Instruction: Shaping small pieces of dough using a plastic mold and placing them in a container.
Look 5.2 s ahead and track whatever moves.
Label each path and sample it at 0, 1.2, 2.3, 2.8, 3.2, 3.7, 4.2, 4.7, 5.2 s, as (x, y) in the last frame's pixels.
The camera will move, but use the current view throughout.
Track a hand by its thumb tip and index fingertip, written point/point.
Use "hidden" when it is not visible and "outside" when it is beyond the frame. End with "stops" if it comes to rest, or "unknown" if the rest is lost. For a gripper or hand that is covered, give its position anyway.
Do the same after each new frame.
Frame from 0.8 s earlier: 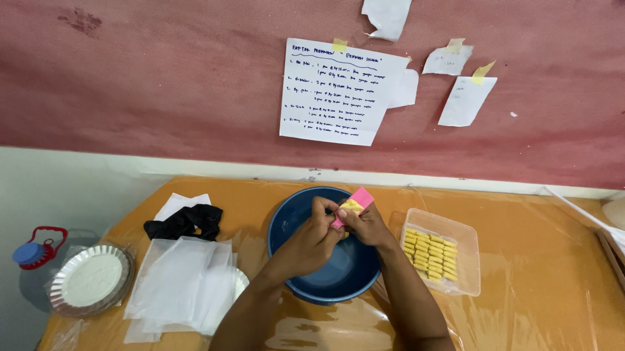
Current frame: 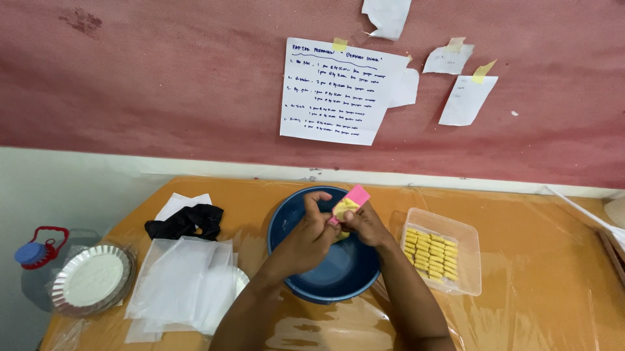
left hand: (330, 224)/(332, 203) (335, 192)/(330, 228) (347, 214)/(334, 238) (346, 211)/(330, 238) (339, 206)/(320, 233) (341, 219)/(336, 219) (336, 222)/(336, 224) stops
right hand: (344, 212)/(339, 220) (347, 206)/(352, 183) (356, 215)/(348, 204) (353, 205)/(340, 205) (346, 212)/(344, 214) (355, 202)/(352, 225) (349, 203)/(347, 226) (347, 200)/(349, 217) (361, 194)/(349, 217)

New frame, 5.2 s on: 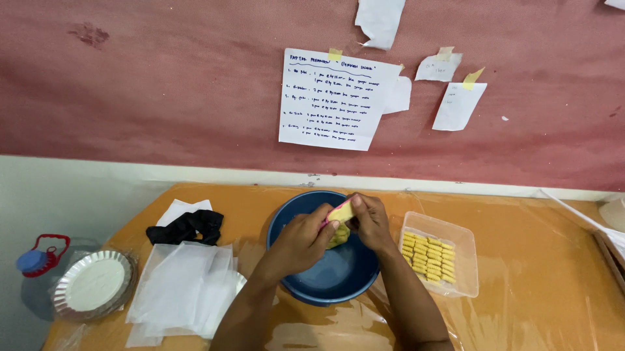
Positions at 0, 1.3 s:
pink plastic mold: (339, 212) (325, 202)
small piece of yellow dough: (341, 213) (323, 198)
left hand: (332, 222)/(335, 225) (337, 209)/(334, 185)
right hand: (358, 195)/(347, 218) (338, 220)/(346, 239)

